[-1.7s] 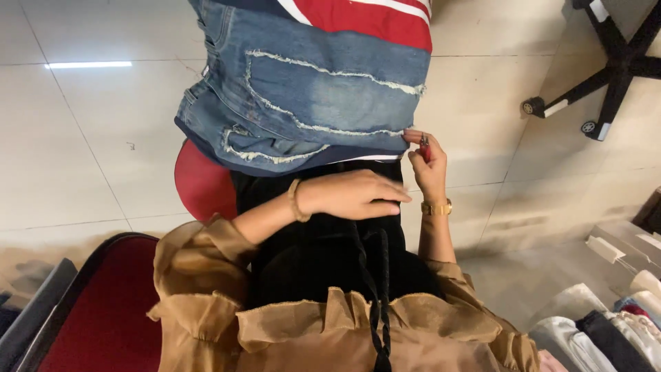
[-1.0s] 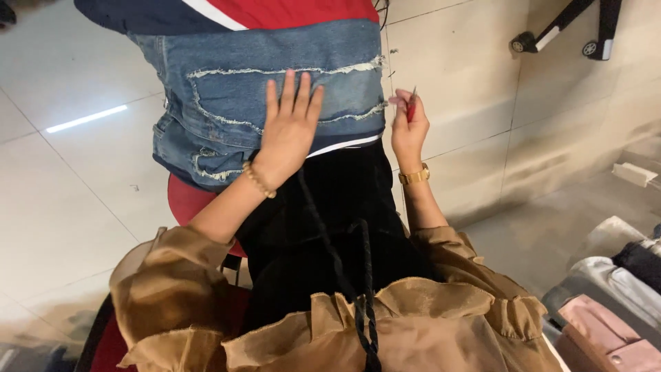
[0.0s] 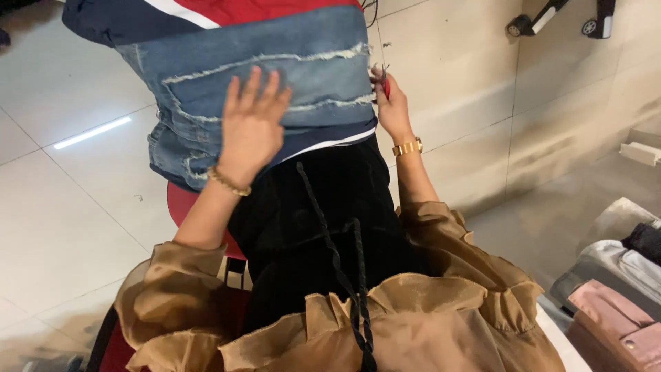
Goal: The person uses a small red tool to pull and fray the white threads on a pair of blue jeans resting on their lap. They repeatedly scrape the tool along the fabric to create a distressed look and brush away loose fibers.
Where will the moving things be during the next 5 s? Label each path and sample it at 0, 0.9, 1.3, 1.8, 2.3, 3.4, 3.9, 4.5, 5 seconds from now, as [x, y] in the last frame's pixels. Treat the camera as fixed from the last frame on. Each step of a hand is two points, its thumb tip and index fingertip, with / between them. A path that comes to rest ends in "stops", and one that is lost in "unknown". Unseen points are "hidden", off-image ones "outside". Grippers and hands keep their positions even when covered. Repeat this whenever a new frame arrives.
small red thread snips: [385, 85] [298, 110] [317, 59] [307, 65] [325, 74] [286, 30] [302, 30] [287, 32] [281, 34]
frayed blue jeans: [263, 91] [245, 73] [246, 65] [249, 67] [251, 69] [247, 67] stops
left hand: [269, 122]/[285, 89] [209, 106]/[208, 93] [203, 68]/[229, 56] [236, 62]/[239, 52] [252, 18]/[257, 15] [229, 45]/[254, 35] [231, 45]/[250, 39] [232, 44]/[253, 37] [231, 45]/[253, 35]
right hand: [378, 84]/[373, 69] [295, 95]/[275, 80] [313, 59]/[305, 22] [298, 64]/[288, 32] [313, 63]/[306, 42] [286, 41]/[294, 23] [300, 41]/[308, 24] [281, 43]/[291, 21] [275, 41]/[288, 24]

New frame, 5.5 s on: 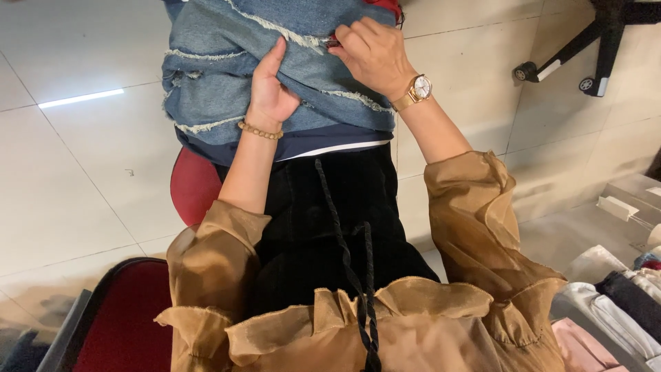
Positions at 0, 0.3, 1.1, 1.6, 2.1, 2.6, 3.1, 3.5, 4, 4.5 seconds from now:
small red thread snips: [333, 41] [334, 40] [327, 37] [332, 38] [324, 35] [319, 36] [321, 33] [324, 23] [359, 39] [334, 34]
left hand: [281, 40]/[302, 34] [282, 40]/[303, 35] [283, 40]/[308, 37] [284, 41]/[306, 40] [291, 48]/[300, 49] [292, 49]/[302, 48] [287, 51]/[294, 50] [277, 46]/[288, 37] [273, 29]/[279, 21] [270, 29]/[288, 18]
right hand: [328, 44]/[342, 35] [329, 44]/[341, 35] [320, 45]/[333, 30] [325, 44]/[336, 31] [318, 44]/[331, 28] [315, 41]/[326, 30] [319, 42]/[331, 29] [320, 34]/[333, 19] [346, 43]/[358, 31] [325, 39]/[337, 23]

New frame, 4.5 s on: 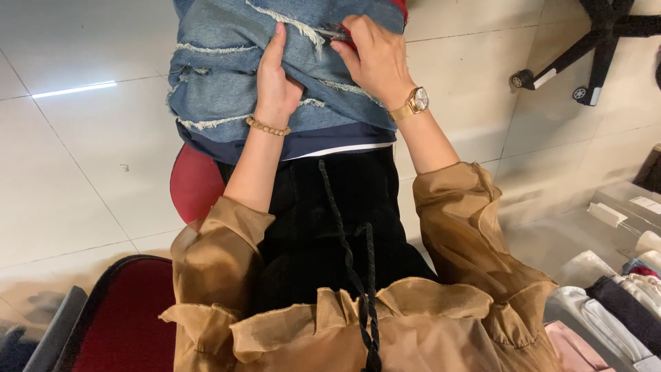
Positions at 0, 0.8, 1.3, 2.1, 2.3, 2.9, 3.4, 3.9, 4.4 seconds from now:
small red thread snips: [343, 36] [322, 34] [322, 33] [317, 30] [316, 30] [312, 23] [309, 25] [310, 19] [305, 16]
left hand: [280, 29]/[297, 18] [279, 28]/[301, 20] [278, 28]/[300, 20] [279, 29]/[300, 21] [279, 30]/[300, 23] [288, 37]/[295, 36] [288, 37]/[296, 35] [279, 38]/[292, 32] [281, 39]/[289, 34]
right hand: [335, 41]/[347, 26] [316, 41]/[327, 28] [317, 41]/[327, 30] [312, 36]/[323, 26] [312, 36]/[322, 27] [307, 32]/[322, 22] [306, 29]/[321, 27] [308, 28]/[319, 17] [301, 27]/[313, 15]

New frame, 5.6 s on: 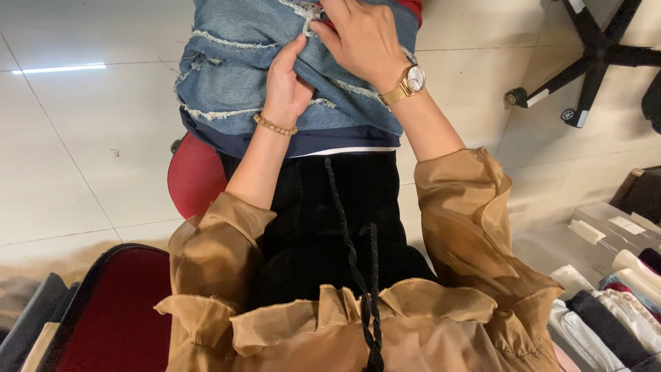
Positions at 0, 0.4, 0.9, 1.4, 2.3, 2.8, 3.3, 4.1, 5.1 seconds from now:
small red thread snips: [320, 13] [319, 14] [319, 13] [315, 14] [323, 62] [425, 68] [449, 100] [450, 102] [412, 59]
frayed blue jeans: [294, 57] [294, 57] [294, 57] [294, 58] [304, 60] [309, 61] [309, 69] stops
left hand: [302, 36]/[313, 31] [302, 36]/[313, 31] [302, 37]/[313, 31] [302, 37]/[313, 31] [301, 37]/[312, 36] [303, 47]/[305, 45] [348, 173]/[350, 154] [376, 106]/[360, 74] [320, 55]/[318, 14]
right hand: [315, 20]/[323, 4] [314, 19]/[327, 12] [316, 20]/[328, 12] [314, 16]/[327, 12] [319, 53]/[322, 26] [415, 56]/[417, 60] [444, 97]/[440, 96] [446, 97]/[439, 91] [417, 61]/[419, 30]

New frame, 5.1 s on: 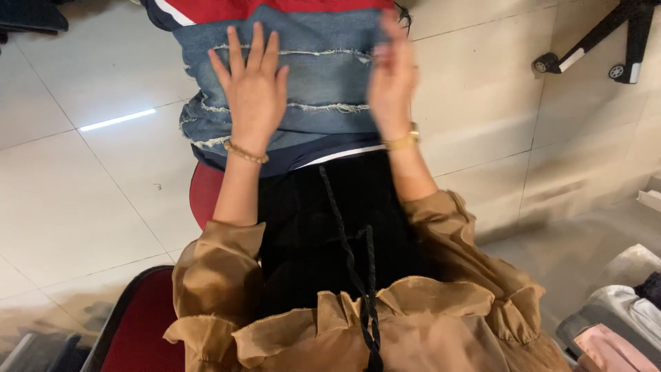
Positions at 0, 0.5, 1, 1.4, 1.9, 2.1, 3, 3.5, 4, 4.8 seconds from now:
small red thread snips: [380, 54] [430, 60] [433, 86] [448, 70] [390, 55] [336, 62] [397, 88] [428, 101] [395, 118] [320, 81]
frayed blue jeans: [285, 83] [285, 83] [285, 83] [285, 83] [285, 83] [285, 83] [285, 83] [300, 72] [285, 70] [276, 69]
left hand: [290, 69]/[279, 33] [269, 88]/[216, 54] [428, 182]/[436, 174] [350, 61]/[320, 24] [308, 81]/[301, 43] [254, 74]/[236, 42] [317, 140]/[321, 114] [255, 107]/[289, 79] [198, 133]/[148, 97] [297, 111]/[295, 115]
right hand: [385, 54]/[380, 24] [427, 62]/[425, 50] [425, 90]/[425, 77] [440, 69]/[440, 57] [393, 64]/[398, 27] [350, 61]/[331, 29] [386, 105]/[381, 82] [423, 99]/[420, 82] [393, 113]/[384, 95] [308, 85]/[312, 78]

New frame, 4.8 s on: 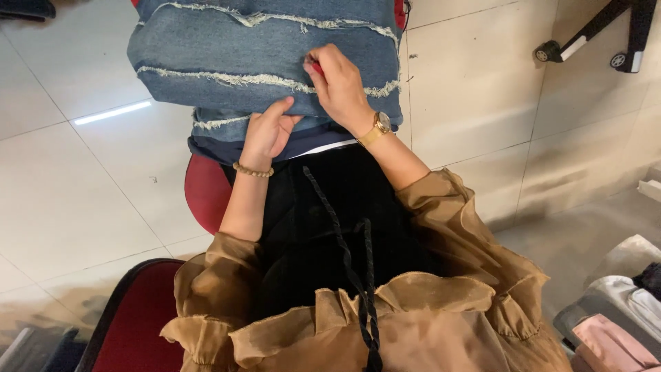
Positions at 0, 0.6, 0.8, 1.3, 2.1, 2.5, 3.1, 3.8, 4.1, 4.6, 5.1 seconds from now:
small red thread snips: [315, 67] [338, 75] [339, 88] [328, 91] [335, 90] [327, 89] [322, 86] [319, 85] [324, 85] [317, 86] [315, 85]
left hand: [292, 99]/[290, 104] [305, 101]/[303, 118] [306, 101]/[305, 106] [305, 101]/[305, 104] [306, 101]/[306, 103] [307, 101]/[307, 103] [306, 101]/[306, 104] [307, 102]/[306, 103] [300, 97]/[299, 105] [291, 95]/[297, 95] [291, 94]/[294, 96]
right hand: [302, 71]/[306, 63] [339, 77]/[345, 70] [336, 93]/[344, 82] [320, 97]/[331, 85] [326, 93]/[334, 86] [318, 95]/[328, 85] [316, 91]/[326, 86] [312, 90]/[323, 87] [315, 89]/[324, 84] [303, 93]/[315, 77] [303, 88]/[316, 83]

